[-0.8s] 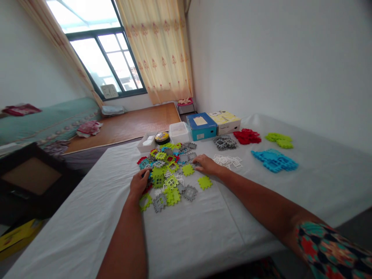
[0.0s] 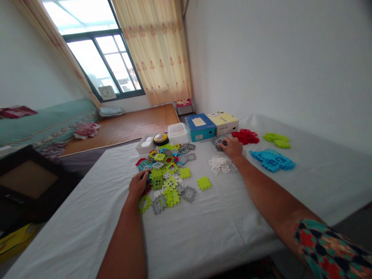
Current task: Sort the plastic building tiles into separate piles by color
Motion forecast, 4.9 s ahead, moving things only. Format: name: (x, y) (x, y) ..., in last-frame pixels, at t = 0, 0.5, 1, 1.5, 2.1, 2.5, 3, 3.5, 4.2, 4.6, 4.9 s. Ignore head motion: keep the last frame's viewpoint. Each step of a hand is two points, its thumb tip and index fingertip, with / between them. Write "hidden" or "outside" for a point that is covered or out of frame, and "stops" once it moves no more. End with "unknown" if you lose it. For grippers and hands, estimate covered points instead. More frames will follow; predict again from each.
gray plastic tile: (188, 194) (189, 192) (209, 147) (229, 139) hidden hidden hidden hidden hidden hidden hidden
gray open frame tile: (191, 157) (191, 157) (191, 157) (191, 157) (192, 160) (199, 163) (214, 135) (214, 139) hidden hidden hidden
gray plastic tile: (183, 159) (183, 159) (183, 159) (183, 159) (183, 159) (183, 159) (183, 159) (183, 159) (184, 159) (196, 151) (223, 137)
right hand: (220, 143)/(224, 143) (190, 201)/(187, 187) (208, 153)/(207, 147) (226, 139)/(229, 138) (195, 166)/(194, 163) (199, 167)/(198, 162) (209, 136)/(212, 132) (210, 138)/(213, 135) (184, 164)/(183, 157) (195, 152)/(193, 148) (222, 138)/(224, 134)

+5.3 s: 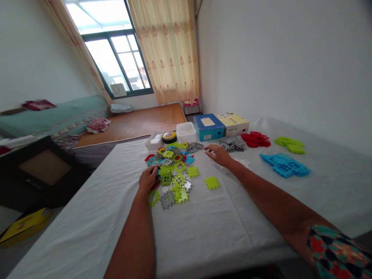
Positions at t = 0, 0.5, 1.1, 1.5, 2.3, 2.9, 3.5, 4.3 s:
light gray plastic tile: (187, 185) (190, 179) (224, 142) (225, 141) hidden hidden hidden hidden
lime green solid tile: (193, 172) (193, 172) (193, 172) (193, 172) (200, 161) (298, 146) hidden hidden
lime green solid tile: (212, 183) (212, 183) (212, 183) (212, 183) (212, 183) (212, 183) (212, 183) (286, 140)
right hand: (206, 153)/(203, 152) (193, 184)/(184, 175) (221, 145)/(224, 140) (223, 141)/(225, 136) (200, 167)/(200, 160) (294, 146)/(300, 145) (222, 185)/(213, 173) (283, 140)/(286, 140)

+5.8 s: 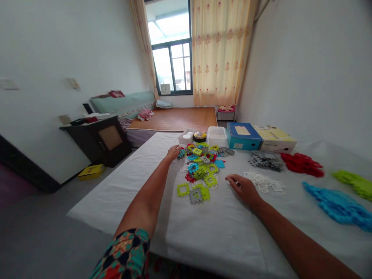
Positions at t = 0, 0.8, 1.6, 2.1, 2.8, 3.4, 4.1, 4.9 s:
lime green plastic tile: hidden hidden hidden hidden hidden (237, 171) (229, 170) (270, 169)
gray lattice tile: (196, 196) (196, 196) (196, 196) (196, 196) (202, 199) (227, 190) stops
heap of mixed-color tiles: (201, 164) (204, 171) (204, 173) (200, 174) (204, 170) (209, 167) (204, 165) (204, 165)
left hand: (183, 146)/(181, 147) (210, 143)/(208, 145) (230, 155)/(233, 151) (212, 153)/(218, 155) (202, 210)/(203, 182) (203, 159)/(203, 153) (187, 159)/(190, 157) (186, 158)/(188, 157)
right hand: (229, 180)/(226, 181) (226, 180)/(224, 184) (226, 179)/(222, 183) (226, 179)/(223, 183) (229, 180)/(226, 183) (231, 180)/(226, 174) (233, 177)/(231, 172) (277, 176)/(274, 172)

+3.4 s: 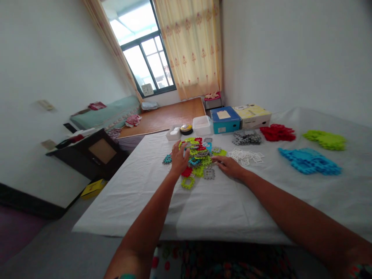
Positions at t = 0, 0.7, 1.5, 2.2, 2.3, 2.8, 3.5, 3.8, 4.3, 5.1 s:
lime green plastic tile: (221, 153) (215, 155) (246, 145) (343, 145) (349, 144) hidden hidden hidden hidden hidden
lime green plastic tile: hidden hidden hidden hidden hidden (207, 161) (208, 164) (208, 163) (244, 146) (321, 137)
left hand: (188, 150)/(188, 144) (175, 153)/(178, 151) stops
right hand: (217, 163)/(212, 159) (219, 160)/(217, 155) (252, 149)/(250, 146) (351, 150)/(351, 145) (358, 152)/(354, 144) (230, 157)/(226, 153) (208, 169)/(206, 160) (208, 167)/(207, 160) (247, 148)/(248, 148) (312, 137)/(312, 132)

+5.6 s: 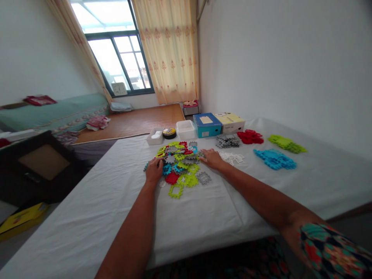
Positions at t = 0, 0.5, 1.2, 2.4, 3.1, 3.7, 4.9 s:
gray plastic tile: (201, 155) (204, 155) (223, 135) hidden hidden hidden hidden
lime green open frame tile: hidden (201, 160) (201, 160) (199, 161) (206, 157) (306, 145) hidden
right hand: (200, 159)/(200, 152) (203, 157)/(203, 152) (223, 136)/(226, 133) (193, 161)/(193, 159) (207, 162)/(206, 156) (298, 144)/(309, 142) (203, 170)/(198, 166)

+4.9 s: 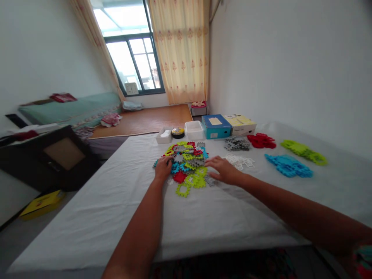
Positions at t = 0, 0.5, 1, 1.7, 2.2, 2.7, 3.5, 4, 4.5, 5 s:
lime green open frame tile: (202, 172) (205, 174) (206, 170) (308, 135) (324, 151) hidden hidden hidden hidden hidden
lime green open frame tile: (190, 181) (190, 181) (190, 181) (190, 181) (190, 181) (190, 181) (196, 178) (228, 160) (324, 150) (319, 153)
right hand: (211, 171)/(206, 166) (204, 176)/(202, 172) (208, 176)/(204, 168) (298, 139)/(308, 135) (322, 153)/(331, 151) unknown

